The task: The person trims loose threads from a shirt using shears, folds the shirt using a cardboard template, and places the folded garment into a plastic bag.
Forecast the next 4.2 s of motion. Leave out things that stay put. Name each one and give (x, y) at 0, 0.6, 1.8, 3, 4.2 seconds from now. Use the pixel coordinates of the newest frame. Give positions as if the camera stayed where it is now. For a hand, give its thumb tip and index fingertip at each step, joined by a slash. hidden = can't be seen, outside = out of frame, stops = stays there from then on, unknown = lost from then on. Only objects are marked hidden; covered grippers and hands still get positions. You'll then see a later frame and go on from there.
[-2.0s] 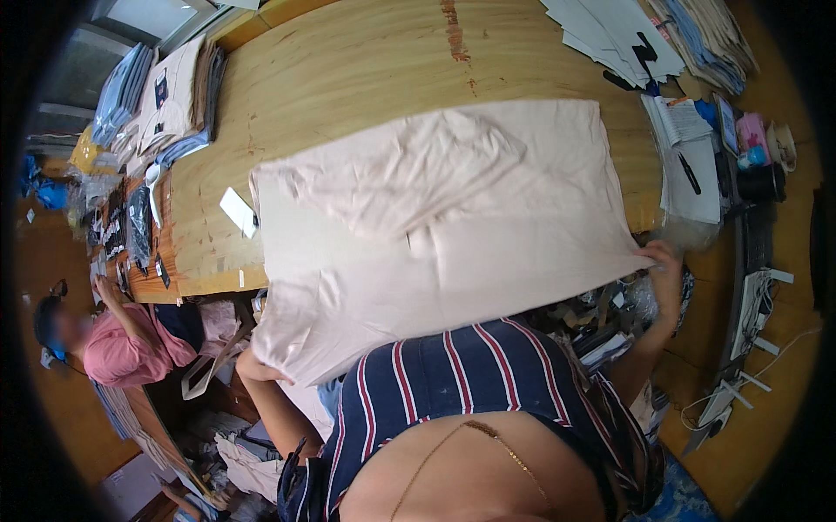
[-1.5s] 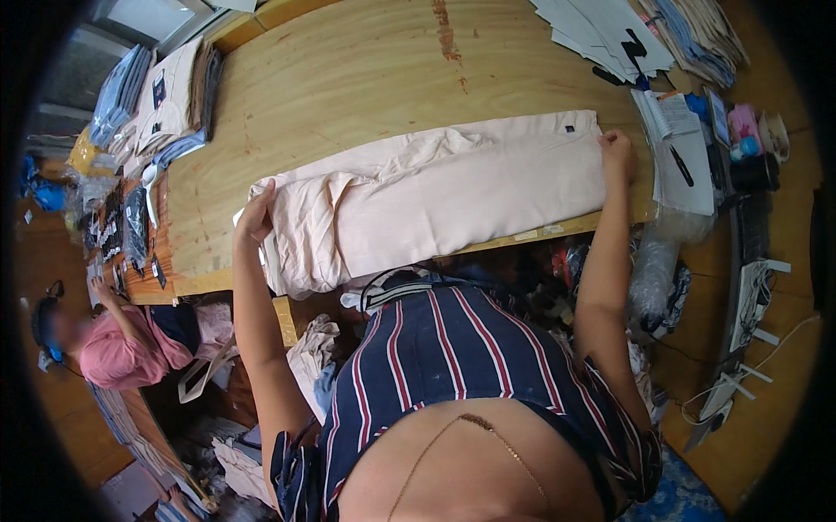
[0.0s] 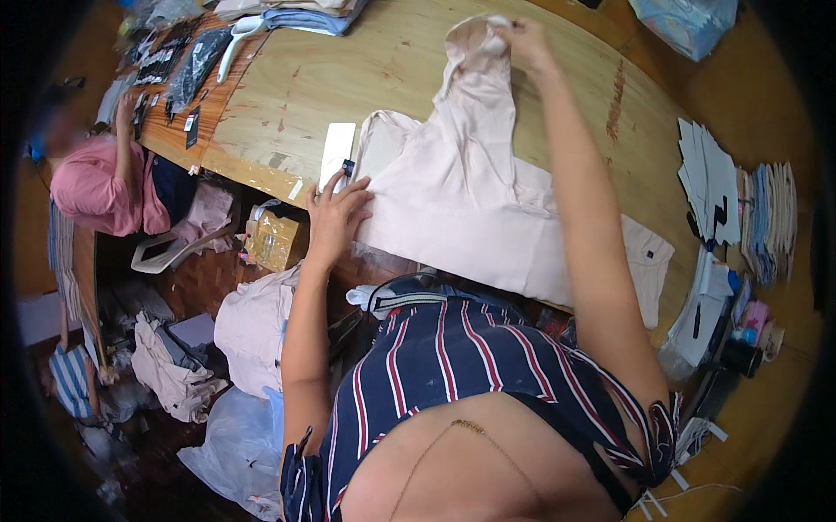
pale pink shirt: (483, 215) (513, 224) (501, 191) (449, 168) (461, 197)
left hand: (368, 214)/(370, 194) (348, 216)/(362, 182) (556, 245)/(580, 215) (572, 257)/(571, 238) (386, 171)/(363, 178)
right hand: (507, 36)/(510, 28) (615, 267)/(614, 253) (603, 256)/(618, 241) (609, 215)/(608, 194) (454, 104)/(466, 94)

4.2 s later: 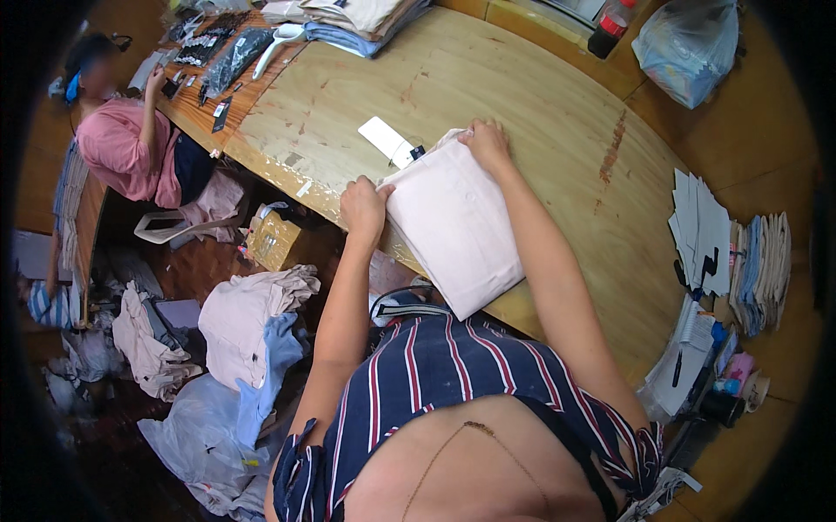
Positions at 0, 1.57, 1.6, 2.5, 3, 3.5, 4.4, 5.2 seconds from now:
pale pink shirt: (455, 222) (490, 205) (488, 203) (483, 207) (485, 208) (490, 205) (488, 205) (387, 15)
black thread snips: (677, 369) (677, 369) (677, 369) (674, 373) (523, 166) (564, 167) (628, 223) (628, 223)
left hand: (390, 186)/(368, 189) (494, 161)/(501, 152) (494, 156)/(500, 148) (483, 141)/(480, 142) (494, 142)/(492, 145) (479, 178)/(476, 177) (438, 259)/(395, 223) (329, 63)/(334, 40)
right hand: (461, 136)/(474, 128) (565, 193)/(571, 180) (574, 198)/(579, 187) (671, 370)/(674, 374) (519, 177)/(523, 163) (553, 176)/(561, 165) (534, 215)/(546, 203) (453, 61)/(451, 57)

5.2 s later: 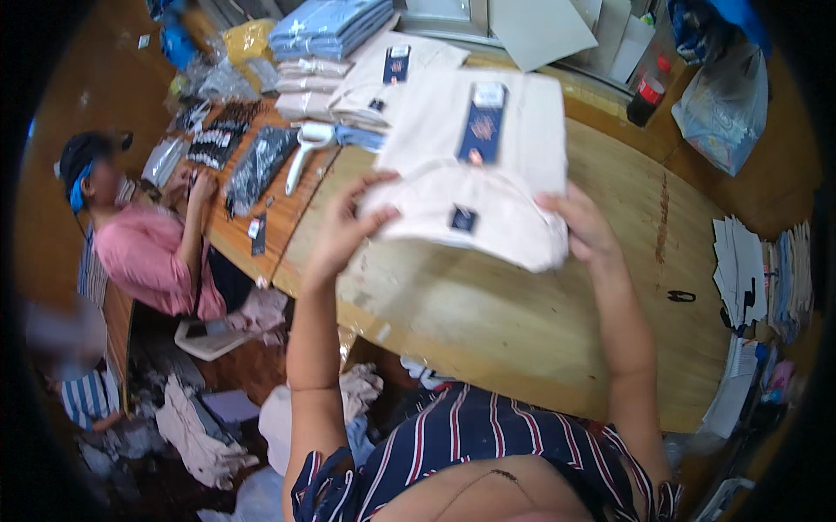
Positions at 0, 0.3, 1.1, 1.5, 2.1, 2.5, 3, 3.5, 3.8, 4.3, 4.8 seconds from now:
pale pink shirt: (473, 163) (391, 57) (403, 63) (443, 117) stops
black thread snips: (681, 296) (681, 296) (647, 311) (713, 350) hidden hidden hidden hidden hidden hidden hidden
cream shirt: hidden hidden outside outside outside outside outside (521, 431) (522, 414) (516, 346) (527, 377)
crumpled off-white cloth: hidden hidden hidden hidden outside outside outside outside outside (583, 508) (609, 485)
left hand: (397, 212)/(393, 177) (329, 88)/(328, 76) (421, 62)/(419, 38) (498, 236)/(495, 193) (650, 481)/(672, 459) (618, 519)/(634, 507) outside (591, 461)/(609, 449) (586, 405)/(621, 384) (580, 338)/(596, 317) (571, 347)/(572, 328)
right hand: (535, 197)/(521, 177) (423, 93)/(422, 85) (643, 311)/(643, 301) (707, 351)/(715, 341) outside outside outside (513, 478)/(531, 467) (491, 451)/(501, 449) (513, 406)/(519, 409) (533, 433)/(537, 436)

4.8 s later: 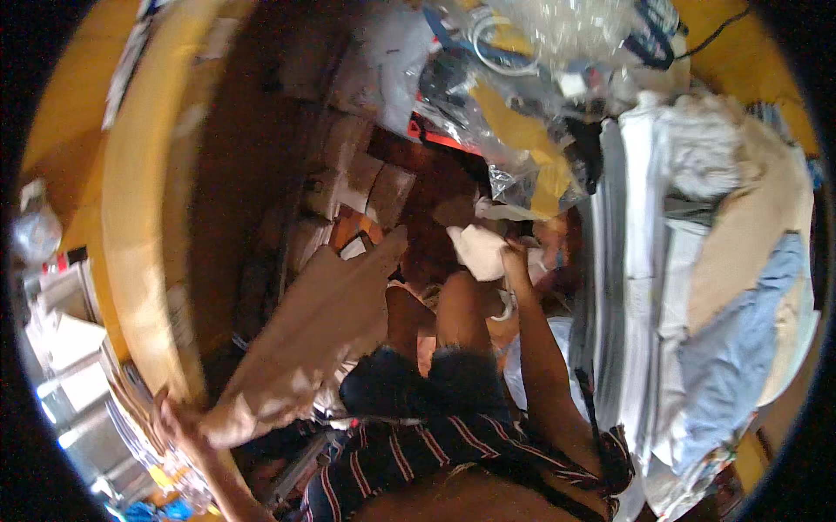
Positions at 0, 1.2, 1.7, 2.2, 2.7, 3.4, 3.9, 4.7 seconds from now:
cream shirt: (313, 339) (304, 414) (183, 235) (268, 231) (247, 221) (263, 222) stops
left hand: (165, 397)/(162, 383) outside (77, 402)/(63, 403) (206, 418)/(194, 410) (198, 405)/(172, 392) (216, 417)/(202, 409) (214, 434)/(204, 431) (171, 355)/(168, 352)

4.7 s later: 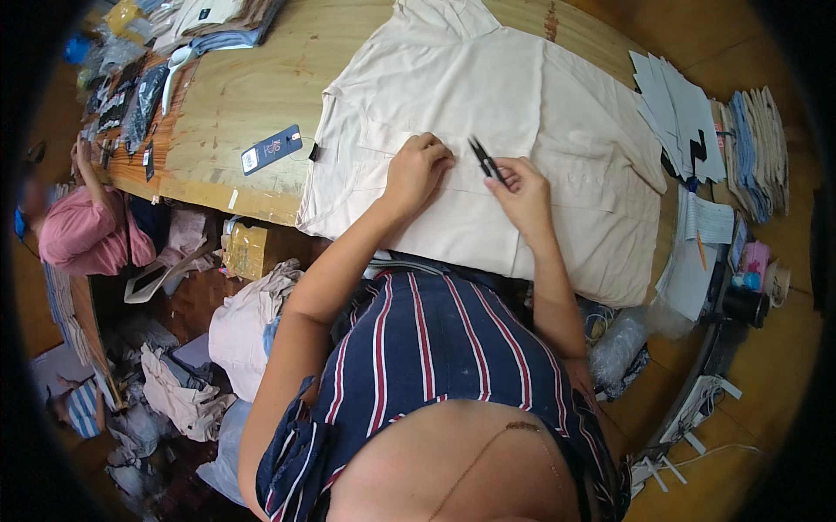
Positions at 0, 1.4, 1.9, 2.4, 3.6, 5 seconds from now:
black thread snips: (487, 162) (450, 175) (462, 165) (469, 166) (470, 137) (434, 209)
cream shirt: (490, 150) (488, 154) (478, 155) (478, 155) (478, 155) (474, 163)
left hand: (449, 161)/(447, 152) (417, 163)/(415, 161) (394, 139)/(392, 137) (394, 154)/(391, 148) (272, 188)/(267, 187) (393, 160)/(392, 168)
right hand: (493, 181)/(500, 163) (468, 191)/(468, 171) (470, 181)/(476, 164) (478, 182)/(485, 162) (480, 153)/(484, 132) (457, 218)/(455, 199)

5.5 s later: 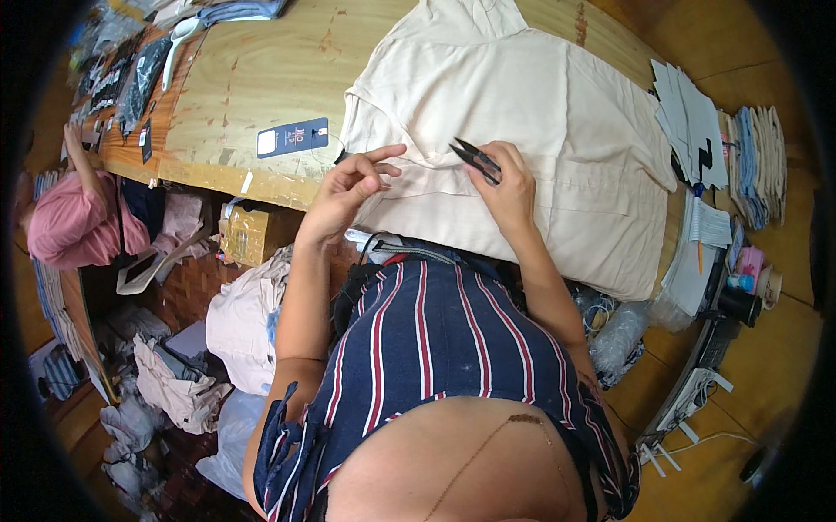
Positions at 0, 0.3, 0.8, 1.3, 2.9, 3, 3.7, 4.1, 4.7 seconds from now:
black thread snips: (477, 159) (460, 161) (457, 180) (452, 181) (457, 180) (461, 177) (460, 185) (462, 183) (450, 188)
left hand: (380, 173)/(376, 181) (382, 150)/(381, 162) (407, 130)/(402, 140) (434, 128)/(428, 138) (446, 116)/(445, 125) (442, 120)/(441, 126) (419, 173)/(419, 165) (422, 176)/(424, 171) (383, 132)/(390, 136)
right hand: (471, 166)/(484, 152) (452, 173)/(465, 154) (453, 188)/(464, 175) (448, 188)/(455, 174) (451, 187)/(456, 177) (453, 185)/(459, 176) (453, 192)/(465, 181) (455, 190)/(468, 180) (445, 196)/(457, 184)

